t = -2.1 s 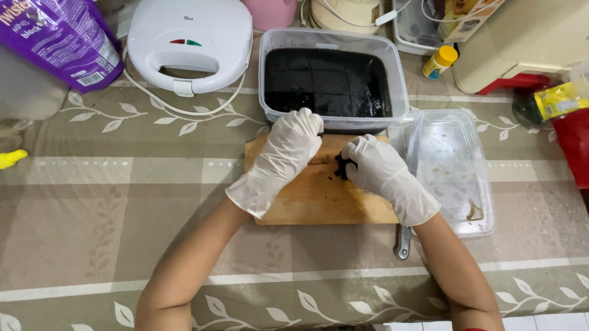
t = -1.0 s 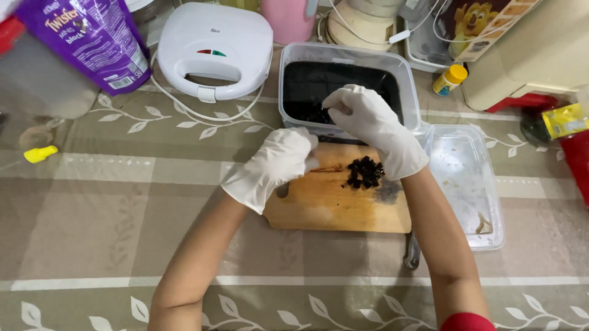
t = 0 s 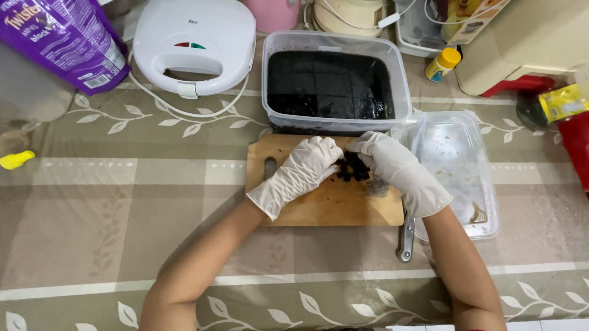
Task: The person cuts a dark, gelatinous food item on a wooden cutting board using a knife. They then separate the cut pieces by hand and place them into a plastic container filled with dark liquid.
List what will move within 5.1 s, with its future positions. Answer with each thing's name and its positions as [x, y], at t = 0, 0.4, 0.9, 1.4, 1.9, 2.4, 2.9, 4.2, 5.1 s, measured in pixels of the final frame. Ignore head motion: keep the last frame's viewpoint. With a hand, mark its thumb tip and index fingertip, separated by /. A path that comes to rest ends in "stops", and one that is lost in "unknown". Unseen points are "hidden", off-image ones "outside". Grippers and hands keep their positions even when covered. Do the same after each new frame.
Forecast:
left hand: [337, 169]/[331, 159] [339, 172]/[333, 160] [334, 171]/[337, 161] [333, 172]/[338, 167] [332, 160]/[334, 156] [297, 115]/[295, 105] [342, 175]/[341, 159] [292, 114]/[285, 110] [343, 177]/[344, 168]
right hand: [355, 152]/[348, 144] [357, 164]/[357, 154] [362, 159]/[359, 150] [322, 111]/[314, 100] [336, 108]/[325, 97] [368, 163]/[362, 152] [359, 166]/[358, 157] [318, 112]/[312, 102] [374, 165]/[360, 153]

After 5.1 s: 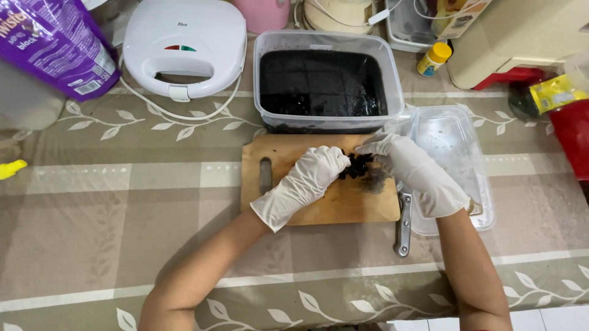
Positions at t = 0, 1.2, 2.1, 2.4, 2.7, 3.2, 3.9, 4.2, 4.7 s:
left hand: [338, 174]/[339, 166] [300, 122]/[297, 110] [285, 117]/[277, 108] [285, 118]/[276, 108] [285, 117]/[276, 108] [323, 138]/[316, 131] [339, 174]/[336, 166] [340, 173]/[339, 164] [313, 131]/[318, 123]
right hand: [368, 161]/[354, 150] [369, 158]/[371, 149] [311, 112]/[297, 106] [315, 113]/[301, 106] [304, 111]/[295, 99] [358, 141]/[357, 136] [369, 169]/[367, 160] [370, 170]/[369, 160] [372, 174]/[370, 163]

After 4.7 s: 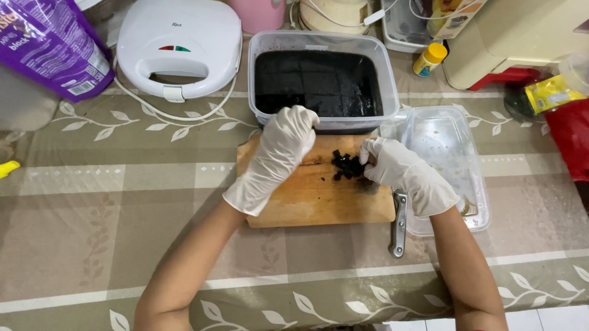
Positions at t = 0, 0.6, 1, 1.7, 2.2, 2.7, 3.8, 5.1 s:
left hand: [307, 130]/[312, 123] [281, 110]/[276, 103] [280, 106]/[275, 99] [309, 132]/[303, 124] [335, 169]/[336, 156] [335, 170]/[330, 160] [297, 114]/[303, 106] [297, 118]/[296, 108]
right hand: [366, 173]/[365, 162] [345, 144]/[344, 135] [294, 111]/[289, 104] [342, 137]/[340, 140] [364, 167]/[357, 153] [359, 168]/[358, 157] [362, 168]/[363, 153] [348, 129]/[343, 127]

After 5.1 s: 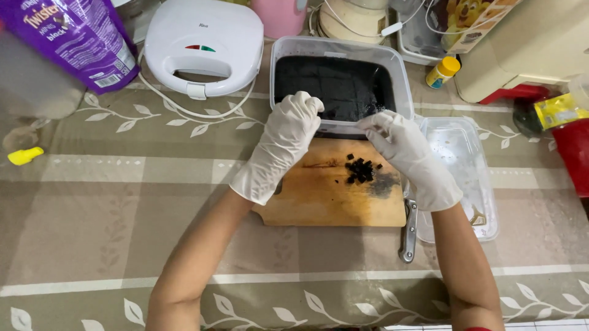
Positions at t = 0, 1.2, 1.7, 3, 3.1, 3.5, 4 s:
left hand: [315, 121]/[316, 112] [344, 168]/[339, 162] [320, 112]/[319, 117] [306, 138]/[306, 143] [306, 137]/[307, 140] [302, 113]/[304, 107] [304, 126]/[303, 108]
right hand: [367, 134]/[361, 131] [378, 173]/[379, 164] [378, 175]/[378, 166] [378, 178]/[381, 170] [378, 178]/[381, 170] [374, 174]/[379, 168] [369, 157]/[373, 152]

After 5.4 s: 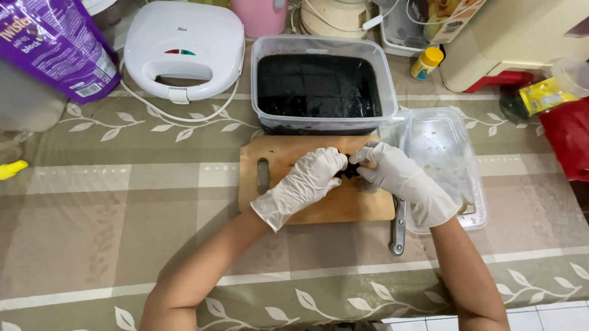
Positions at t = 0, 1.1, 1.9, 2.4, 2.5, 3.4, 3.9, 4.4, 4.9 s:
left hand: [344, 182]/[342, 161] [283, 111]/[282, 98] [277, 111]/[274, 101] [279, 111]/[274, 100] [279, 111]/[274, 100] [335, 162]/[338, 149] [333, 167]/[332, 155] [335, 166]/[329, 155] [333, 170]/[333, 160]
right hand: [356, 171]/[355, 160] [357, 167]/[354, 158] [325, 119]/[320, 106] [292, 108]/[282, 97] [293, 108]/[283, 97] [358, 160]/[350, 151] [358, 165]/[356, 156] [360, 168]/[363, 160] [362, 170]/[364, 161]

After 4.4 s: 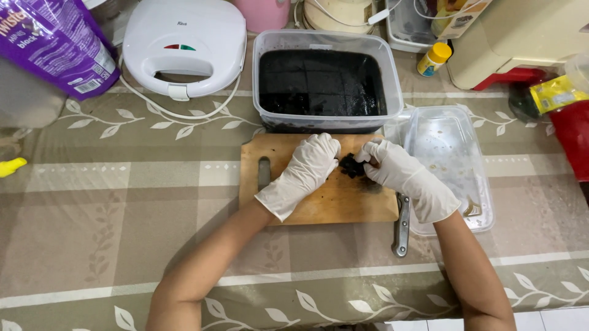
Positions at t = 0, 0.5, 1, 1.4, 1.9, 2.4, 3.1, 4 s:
left hand: [337, 166]/[331, 154] [335, 169]/[335, 159] [299, 115]/[299, 107] [282, 110]/[276, 101] [286, 110]/[282, 100] [339, 167]/[337, 154] [343, 168]/[339, 160] [335, 157]/[332, 146]
right hand: [363, 169]/[365, 160] [365, 170]/[367, 161] [360, 152]/[362, 143] [307, 113]/[302, 103] [327, 118]/[315, 111] [355, 160]/[351, 150] [353, 167]/[351, 154] [344, 164]/[348, 154]

